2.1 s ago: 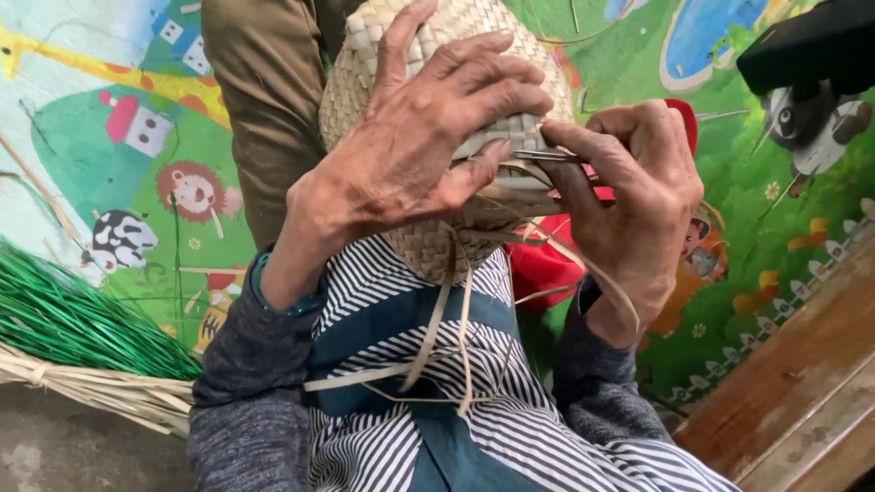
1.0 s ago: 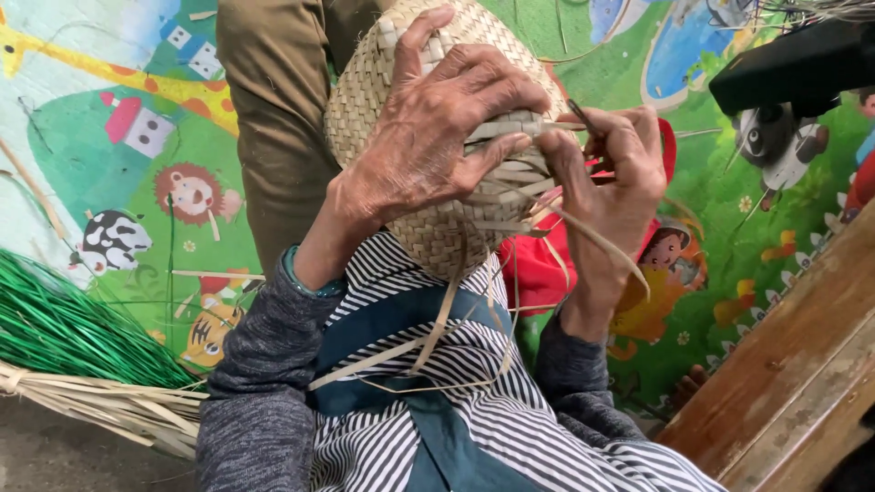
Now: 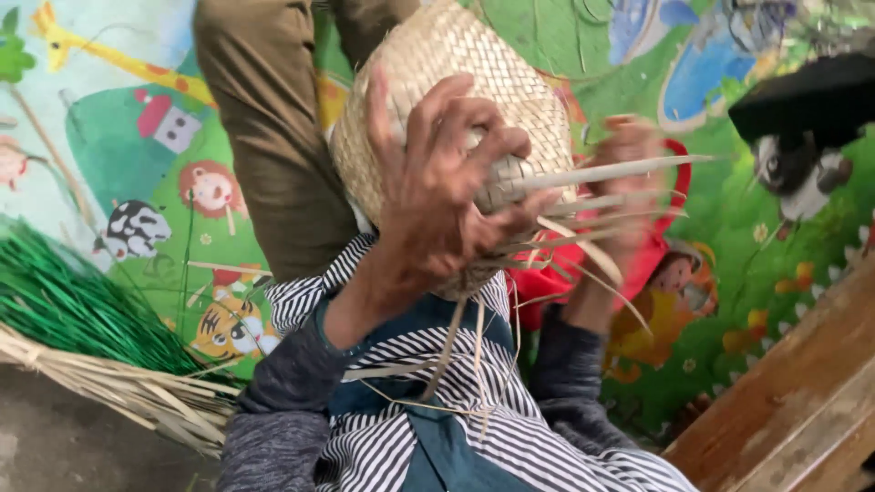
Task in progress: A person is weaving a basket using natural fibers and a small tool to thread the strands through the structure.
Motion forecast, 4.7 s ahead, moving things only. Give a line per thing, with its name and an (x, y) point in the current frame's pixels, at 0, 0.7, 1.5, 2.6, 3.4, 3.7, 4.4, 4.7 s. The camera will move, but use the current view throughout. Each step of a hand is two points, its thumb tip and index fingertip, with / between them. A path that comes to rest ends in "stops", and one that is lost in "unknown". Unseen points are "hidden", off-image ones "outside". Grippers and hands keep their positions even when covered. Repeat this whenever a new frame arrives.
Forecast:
woven straw basket: (451, 130) (357, 96) (349, 106) (323, 117) (344, 107) (347, 103) (336, 115) (337, 116)
small metal threading pin: hidden hidden (472, 171) (380, 158) (384, 155) (370, 156) (385, 170) (389, 173)
left hand: (555, 193)/(519, 139) (413, 186)/(345, 140) (348, 135)/(326, 77) (322, 153)/(304, 88) (344, 148)/(304, 89) (338, 147)/(324, 91) (324, 206)/(317, 196) (345, 198)/(336, 198)
right hand: (595, 156)/(604, 144) (450, 155)/(469, 105) (515, 175)/(490, 155) (441, 153)/(398, 151) (415, 159)/(406, 155) (408, 168)/(382, 157) (396, 202)/(397, 168) (388, 202)/(404, 171)

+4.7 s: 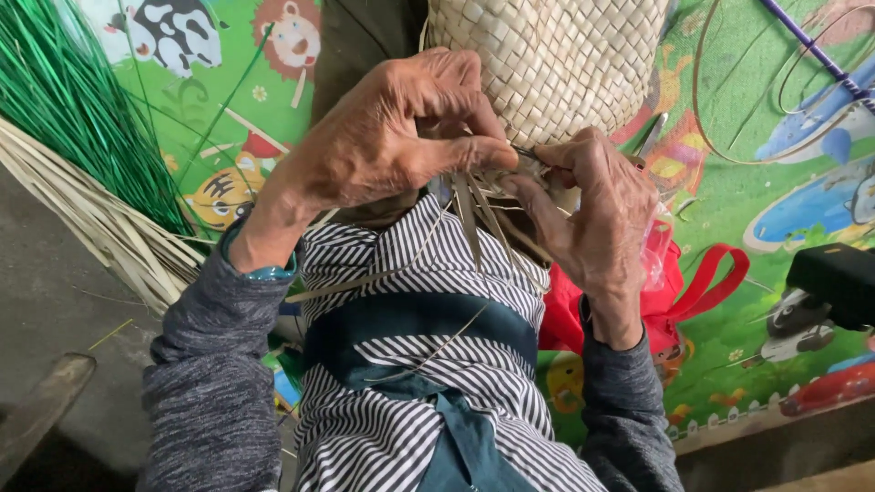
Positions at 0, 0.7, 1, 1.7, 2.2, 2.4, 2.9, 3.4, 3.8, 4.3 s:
small metal threading pin: (526, 154) (531, 149) (533, 148) (533, 148) (535, 148) (535, 149) (643, 158) (548, 146) (531, 129) (513, 123)
left hand: (508, 168)/(494, 158) (481, 127)/(471, 120) (485, 126)/(467, 121) (487, 132)/(470, 131) (483, 134)/(468, 128) (485, 134)/(469, 130) (497, 124)/(480, 119) (503, 118)/(498, 116) (513, 140)/(489, 123) (474, 136)/(474, 106)
right hand: (502, 181)/(544, 163) (503, 181)/(561, 166) (503, 180)/(564, 169) (504, 177)/(566, 167) (501, 179)/(564, 165) (500, 180)/(565, 164) (601, 172)/(628, 189) (513, 160)/(550, 157) (529, 160)/(544, 150) (524, 157)/(531, 155)

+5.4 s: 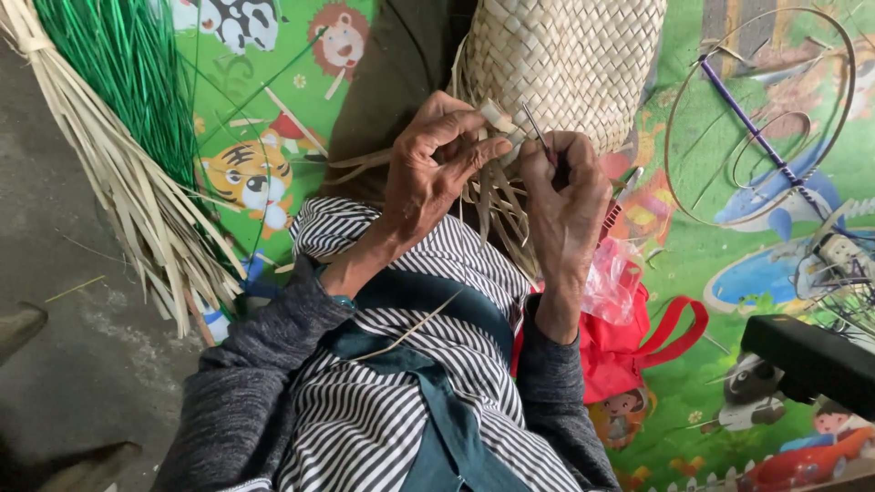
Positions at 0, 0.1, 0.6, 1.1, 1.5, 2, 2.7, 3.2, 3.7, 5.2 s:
woven straw basket: (558, 68) (563, 68) (570, 72) (569, 72) (576, 87) (582, 89) (569, 105) (577, 106) (585, 112) (591, 115)
small metal threading pin: (537, 133) (539, 131) (545, 131) (549, 143) (580, 163) (565, 148) (645, 175) (658, 179) (695, 187) (654, 218)
left hand: (505, 149)/(503, 124) (502, 141)/(496, 132) (452, 95)/(455, 110) (517, 161)/(515, 111) (533, 177)/(529, 134) (527, 168)/(547, 134) (530, 156)/(521, 149) (518, 120)/(512, 127) (514, 116)/(520, 90) (575, 199)/(583, 134)
right hand: (529, 148)/(535, 158) (530, 147)/(535, 160) (537, 149)/(541, 160) (542, 161)/(546, 169) (565, 177)/(567, 181) (537, 170)/(564, 166) (608, 191)/(610, 187) (620, 195)/(623, 191) (661, 202)/(658, 208) (629, 198)/(629, 210)

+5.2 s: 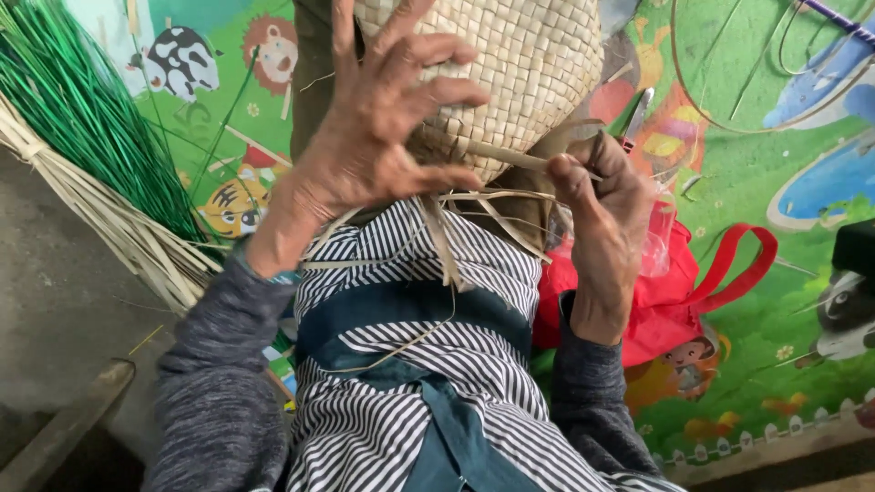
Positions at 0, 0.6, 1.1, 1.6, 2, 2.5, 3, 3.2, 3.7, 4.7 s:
small metal threading pin: (588, 174) (515, 167) (494, 158) (486, 153) (493, 154) (482, 150) (481, 146) (480, 153) (479, 151) (485, 160)
left hand: (487, 175)/(486, 97) (455, 106)/(478, 43) (457, 108)/(478, 44) (452, 111)/(481, 48) (468, 138)/(497, 71) (443, 117)/(477, 67) (431, 154)/(444, 136) (430, 156)/(439, 145) (436, 137)/(410, 140) (445, 135)/(422, 136)
right hand: (551, 158)/(561, 170) (545, 195)/(540, 167) (525, 193)/(512, 162) (528, 174)/(507, 157) (516, 172)/(515, 158) (512, 165)/(501, 156) (500, 164)/(501, 155) (498, 169)/(498, 161) (478, 164)/(505, 160) (473, 166)/(527, 173)

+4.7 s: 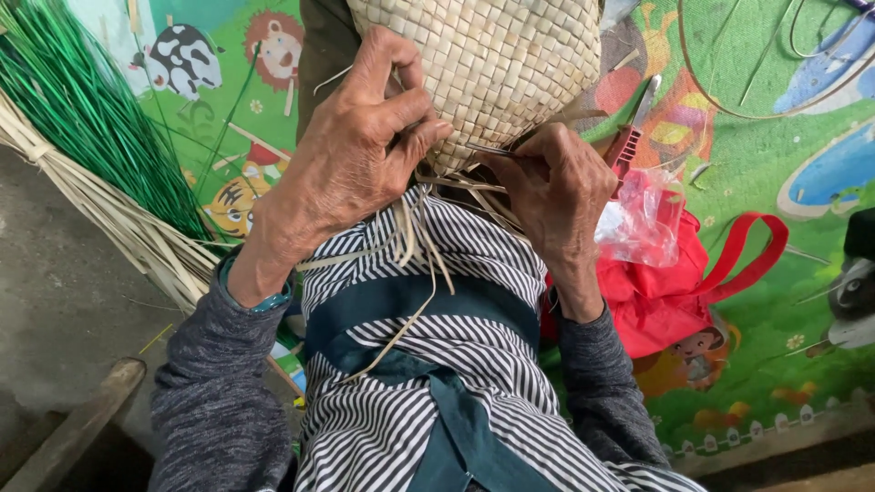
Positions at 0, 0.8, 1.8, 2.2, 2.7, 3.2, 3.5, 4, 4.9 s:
woven straw basket: (476, 63) (477, 57) (483, 58) stops
small metal threading pin: (487, 152) hidden (522, 151) (566, 164) (575, 154) (538, 146) (511, 140) (506, 145) (485, 127)
left hand: (442, 128)/(418, 130) (457, 124)/(453, 113) (475, 157)/(453, 115) (479, 158)/(462, 109) (490, 160)/(472, 133) (488, 128)/(473, 93) (460, 96)/(452, 79) (457, 95)/(451, 76) (455, 116)/(467, 98)
right hand: (475, 158)/(530, 164) (478, 163)/(499, 148) (506, 160)/(512, 157) (545, 169)/(556, 171) (569, 169)/(576, 166) (557, 174)/(573, 149) (539, 165)/(540, 152) (536, 174)/(529, 153) (507, 143)/(507, 139)

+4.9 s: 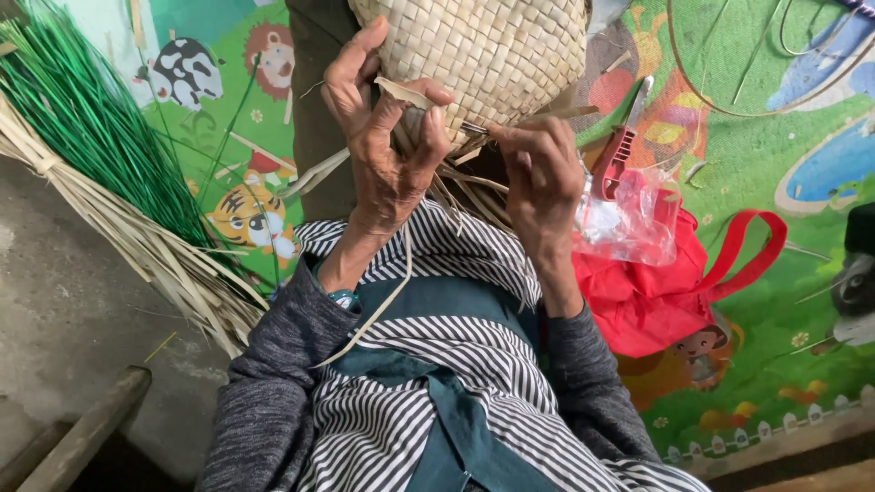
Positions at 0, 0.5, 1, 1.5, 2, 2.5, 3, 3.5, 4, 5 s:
small metal threading pin: (476, 128) (459, 132) (457, 142) (465, 135) (468, 134) (469, 135) (482, 127) (489, 125) (473, 144) (472, 131)
left hand: (444, 118)/(455, 100) (425, 116)/(432, 94) (432, 136)/(436, 129) (432, 129)/(407, 123) (427, 122)/(412, 116) (430, 116)/(419, 112) (451, 118)/(429, 117) (434, 127)/(415, 122) (424, 116)/(412, 111) (428, 120)/(407, 115)
right hand: (499, 143)/(497, 139) (478, 143)/(480, 136) (474, 161)/(473, 156) (452, 145)/(487, 146) (455, 141)/(496, 153) (454, 141)/(502, 157) (452, 142)/(515, 147) (458, 146)/(511, 132) (491, 157)/(502, 160) (461, 131)/(501, 139)

